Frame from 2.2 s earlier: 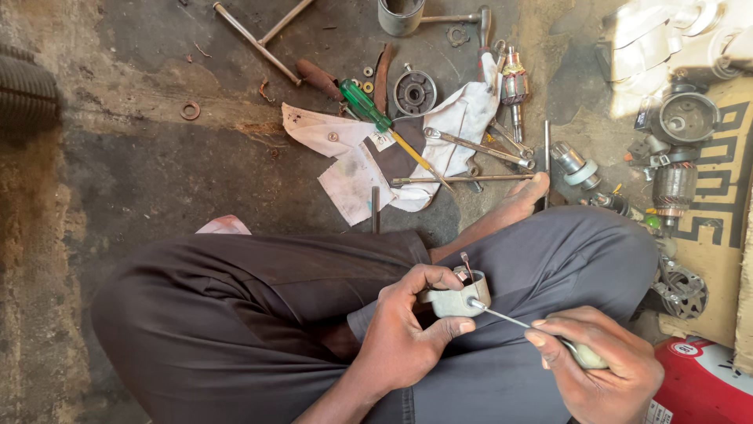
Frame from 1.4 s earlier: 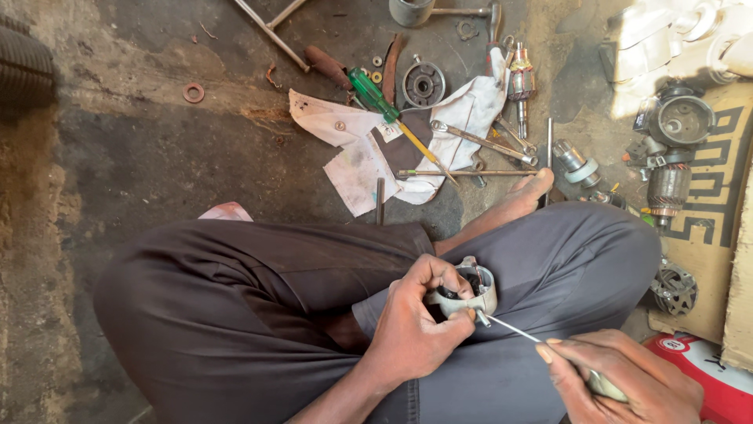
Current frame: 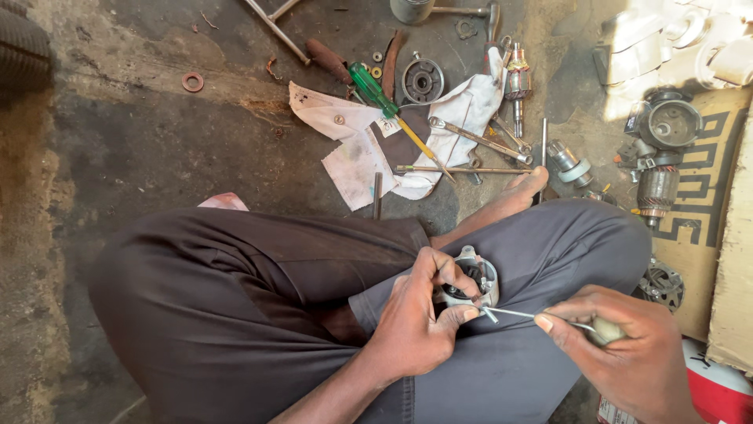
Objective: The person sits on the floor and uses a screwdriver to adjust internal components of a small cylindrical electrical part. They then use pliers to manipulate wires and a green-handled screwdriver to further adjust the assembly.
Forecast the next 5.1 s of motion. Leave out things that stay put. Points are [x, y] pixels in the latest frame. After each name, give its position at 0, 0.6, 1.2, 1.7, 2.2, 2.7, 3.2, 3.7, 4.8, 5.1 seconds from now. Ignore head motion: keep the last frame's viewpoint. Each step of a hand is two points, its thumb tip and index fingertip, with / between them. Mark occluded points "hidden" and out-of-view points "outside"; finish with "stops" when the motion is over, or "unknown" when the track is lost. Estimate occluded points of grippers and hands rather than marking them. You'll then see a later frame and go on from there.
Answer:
thin screwdriver with pale olive handle: [555, 322] [555, 313] [546, 314] [553, 313] [547, 324] [538, 336] [536, 330] [530, 328] [561, 310] [563, 301]
left hand: [474, 305]/[446, 284] [469, 305]/[448, 285] [467, 298]/[439, 278] [468, 297]/[440, 277] [474, 295]/[443, 279] [476, 300]/[450, 282] [465, 283]/[440, 266] [465, 283]/[438, 266] [475, 295]/[451, 270] [468, 296]/[451, 269]
right hand: [547, 324]/[550, 318] [547, 314]/[551, 305] [542, 316]/[552, 312] [541, 311]/[546, 305] [541, 322]/[549, 318] [536, 336]/[545, 330] [529, 318]/[545, 318] [524, 318]/[540, 317] [549, 308]/[556, 301] [558, 309]/[558, 296]

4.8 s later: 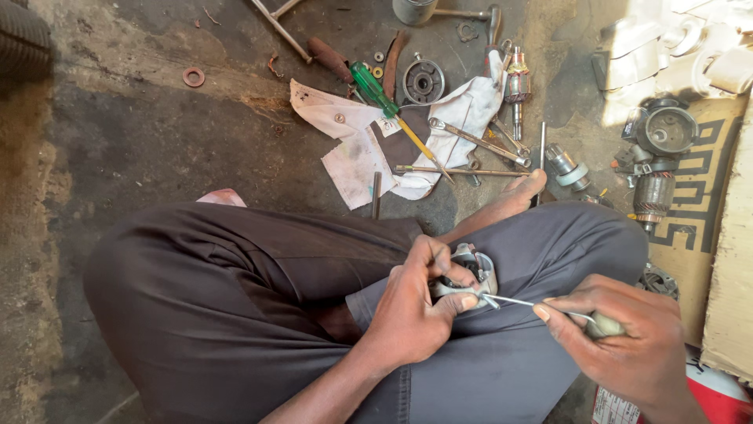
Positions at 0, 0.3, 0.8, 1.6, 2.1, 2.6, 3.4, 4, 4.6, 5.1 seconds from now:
small cylindrical metal motor end housing: [466, 277] [465, 276] [466, 275] [463, 276] [463, 278] [464, 275] [464, 272] [465, 270] [475, 268] [481, 266]
thin screwdriver with pale olive handle: [555, 311] [558, 302] [555, 302] [545, 311] [558, 315] [553, 314] [549, 307] [542, 300] [557, 315] [557, 314]
right hand: [544, 309]/[551, 302] [552, 310]/[552, 297] [550, 308]/[556, 298] [539, 325]/[560, 328] [554, 329]/[568, 316] [546, 327]/[559, 314] [546, 323]/[560, 313] [538, 306]/[564, 306] [550, 311]/[561, 307] [547, 306]/[562, 303]

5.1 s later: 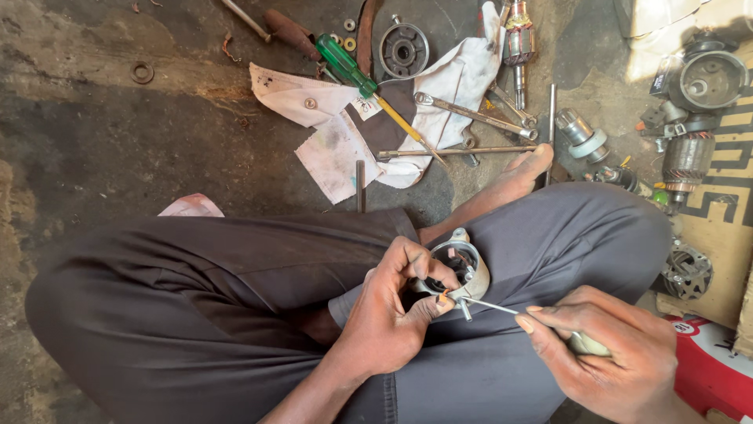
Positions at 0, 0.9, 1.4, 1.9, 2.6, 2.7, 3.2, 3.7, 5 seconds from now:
right hand: [527, 311]/[543, 308] [528, 317]/[539, 311] [527, 318]/[541, 310] [527, 317]/[543, 314] [529, 320]/[544, 316] [525, 323]/[543, 324] [525, 326]/[541, 317] [539, 332]/[553, 318] [532, 327]/[547, 328]

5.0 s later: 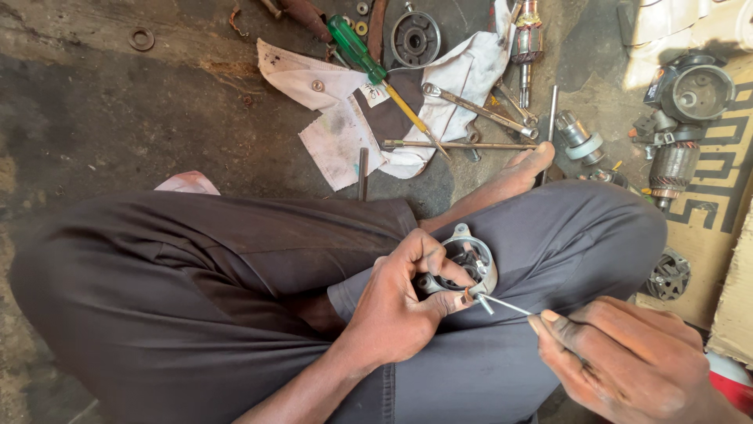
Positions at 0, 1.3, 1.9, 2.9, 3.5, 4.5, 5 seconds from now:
thin screwdriver with pale olive handle: [548, 324] [547, 322] [543, 323] [527, 321] [520, 325] [522, 324] [516, 328]
left hand: [459, 294]/[432, 275] [455, 294]/[433, 271] [463, 276]/[438, 254] [459, 275]/[430, 262] [453, 274]/[423, 258] [463, 280]/[432, 261] [463, 278]/[424, 271]
right hand: [543, 320]/[560, 322] [542, 320]/[558, 322] [538, 305]/[558, 311] [518, 308]/[541, 315] [513, 312]/[530, 315] [521, 313]/[535, 318] [511, 318]/[517, 323]

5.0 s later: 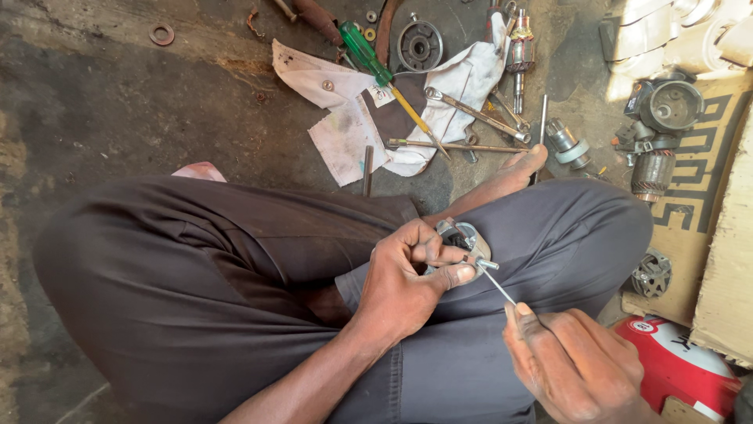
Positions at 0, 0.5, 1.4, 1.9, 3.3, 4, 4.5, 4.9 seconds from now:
small cylindrical metal motor end housing: [460, 251] [455, 253] [478, 267] [469, 265] [442, 253] [432, 248] [440, 244] [439, 245]
thin screwdriver with pale olive handle: [525, 314] [524, 311] [555, 326] [540, 318] [521, 267] [508, 264] [514, 274] [515, 275]
left hand: [471, 270]/[433, 262] [461, 264]/[431, 252] [469, 291]/[429, 270] [455, 272]/[425, 254] [440, 265]/[419, 245] [435, 257]/[416, 245] [438, 260]/[422, 244] [438, 261]/[422, 246]
right hand: [519, 306]/[526, 310] [519, 301]/[531, 303] [558, 319]/[560, 324] [523, 322]/[544, 307] [512, 272]/[520, 265] [498, 266]/[507, 263] [505, 275]/[513, 271] [507, 275]/[513, 270]

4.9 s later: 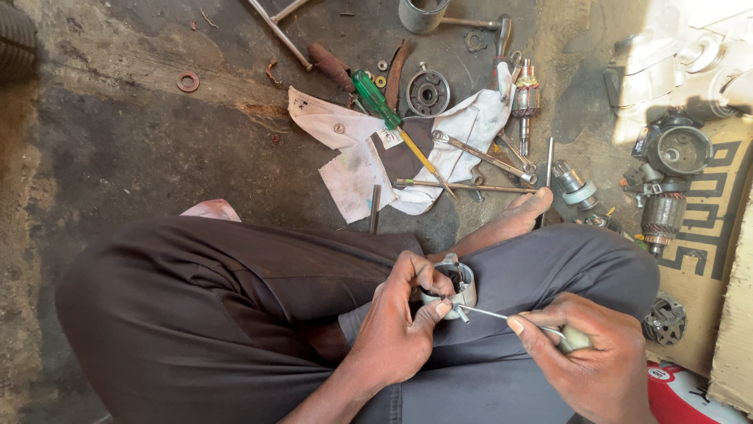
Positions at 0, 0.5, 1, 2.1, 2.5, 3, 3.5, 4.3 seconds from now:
small cylindrical metal motor end housing: [449, 289] [450, 288] [445, 287] [449, 324] [441, 307] [368, 306] [378, 279] [391, 257]
thin screwdriver with pale olive handle: [526, 324] [525, 322] [518, 325] [474, 214] [473, 219] [488, 221] stops
left hand: [449, 304]/[433, 289] [448, 302]/[431, 288] [447, 300]/[435, 288] [440, 376]/[426, 414] [439, 341]/[398, 338] [341, 328]/[289, 314] [392, 308]/[370, 314] [385, 286]/[400, 274]
right hand: [518, 322]/[525, 317] [518, 322]/[521, 316] [511, 322]/[520, 319] [486, 216]/[467, 207] [477, 216]/[472, 198] [528, 189]/[537, 167] [455, 255]/[422, 226] [429, 262]/[394, 212]

